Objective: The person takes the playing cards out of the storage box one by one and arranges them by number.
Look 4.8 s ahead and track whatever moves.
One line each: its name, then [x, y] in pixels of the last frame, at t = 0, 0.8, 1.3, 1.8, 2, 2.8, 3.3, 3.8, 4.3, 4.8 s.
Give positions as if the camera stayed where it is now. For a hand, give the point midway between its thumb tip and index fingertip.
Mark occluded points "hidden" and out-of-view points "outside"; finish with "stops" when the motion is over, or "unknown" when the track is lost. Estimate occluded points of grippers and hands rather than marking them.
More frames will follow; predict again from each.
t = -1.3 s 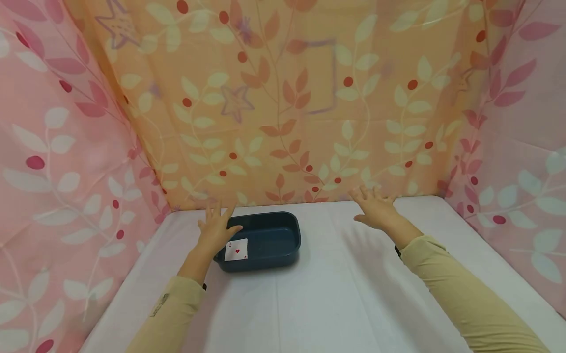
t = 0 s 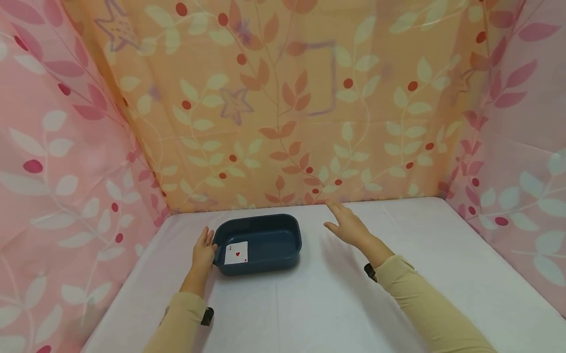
right hand: [326, 213] [298, 221] [267, 230] [246, 241] [242, 248] [238, 255] [239, 256] [240, 257] [235, 255] [231, 252]

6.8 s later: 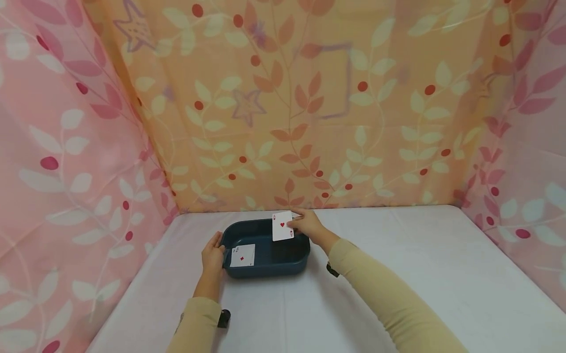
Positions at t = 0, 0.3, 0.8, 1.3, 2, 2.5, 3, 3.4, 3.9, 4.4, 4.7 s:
ace of hearts playing card: [283, 226] [289, 223] [300, 219] [312, 214] [323, 218] [325, 222] [324, 226] stops
right hand: [287, 217] [294, 215] [306, 212] [318, 208] [330, 212] [332, 219] [330, 222] [332, 223] [331, 225] [342, 226] [341, 224]

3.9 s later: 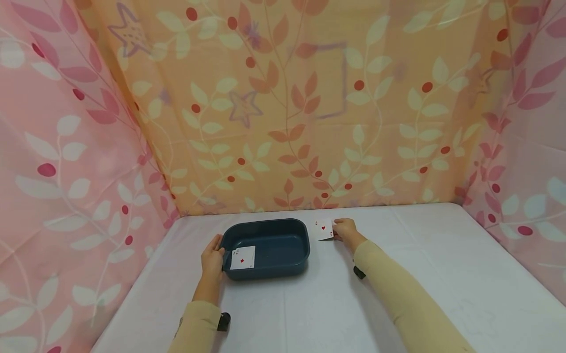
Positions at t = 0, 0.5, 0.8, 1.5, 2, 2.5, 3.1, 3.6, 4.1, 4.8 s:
right hand: [331, 225] [342, 226] [341, 224] [331, 219] [316, 217] [302, 217] [282, 229] [268, 239] [253, 249] [246, 262]

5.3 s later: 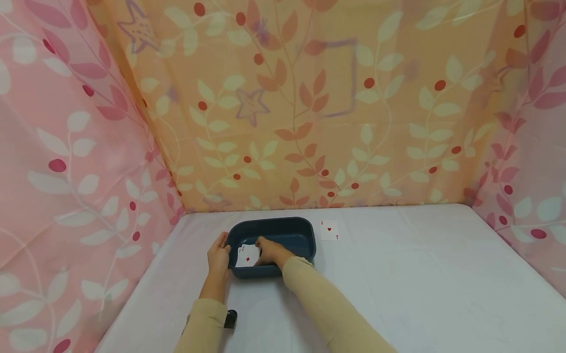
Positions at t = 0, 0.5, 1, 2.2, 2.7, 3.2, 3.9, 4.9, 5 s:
ace of diamonds playing card: [248, 257] [246, 255] [248, 252] [264, 239] [275, 235] [283, 233] [299, 229] [321, 227] [324, 227]
right hand: [253, 258] [251, 248] [253, 245] [270, 230] [282, 226] [291, 222] [307, 219] [330, 218] [332, 218]

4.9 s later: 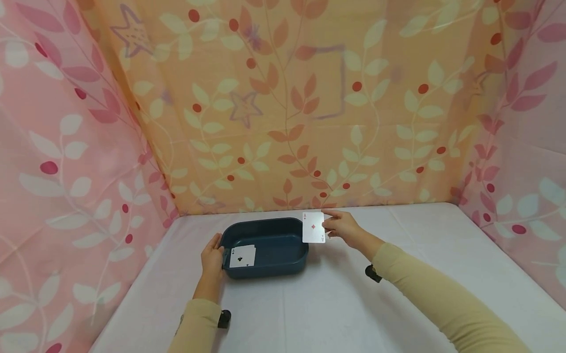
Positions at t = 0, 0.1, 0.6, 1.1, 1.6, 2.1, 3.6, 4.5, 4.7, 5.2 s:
ace of diamonds playing card: [313, 227] [316, 227] [327, 225] [337, 224] [343, 224] [349, 226] [347, 229] stops
right hand: [322, 218] [324, 217] [336, 216] [346, 216] [352, 218] [358, 220] [360, 226] [352, 218] [348, 217] [330, 218]

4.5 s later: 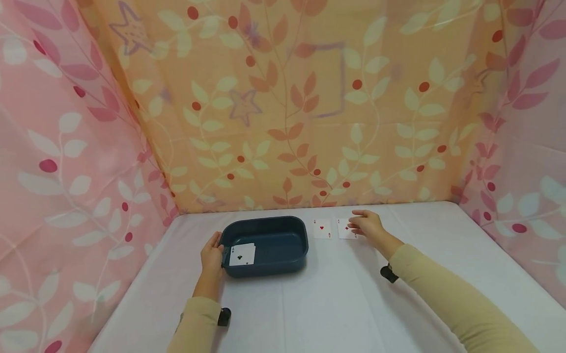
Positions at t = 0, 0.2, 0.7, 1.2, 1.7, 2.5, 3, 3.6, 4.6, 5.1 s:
ace of clubs playing card: [241, 256] [241, 256] [241, 256] [241, 256] [241, 256] [241, 256] [240, 256] [242, 257] [244, 248] [258, 244]
right hand: [351, 216] [348, 215] [330, 217] [307, 223] [285, 232] [249, 249] [246, 256] [247, 258] [247, 240] [263, 234]

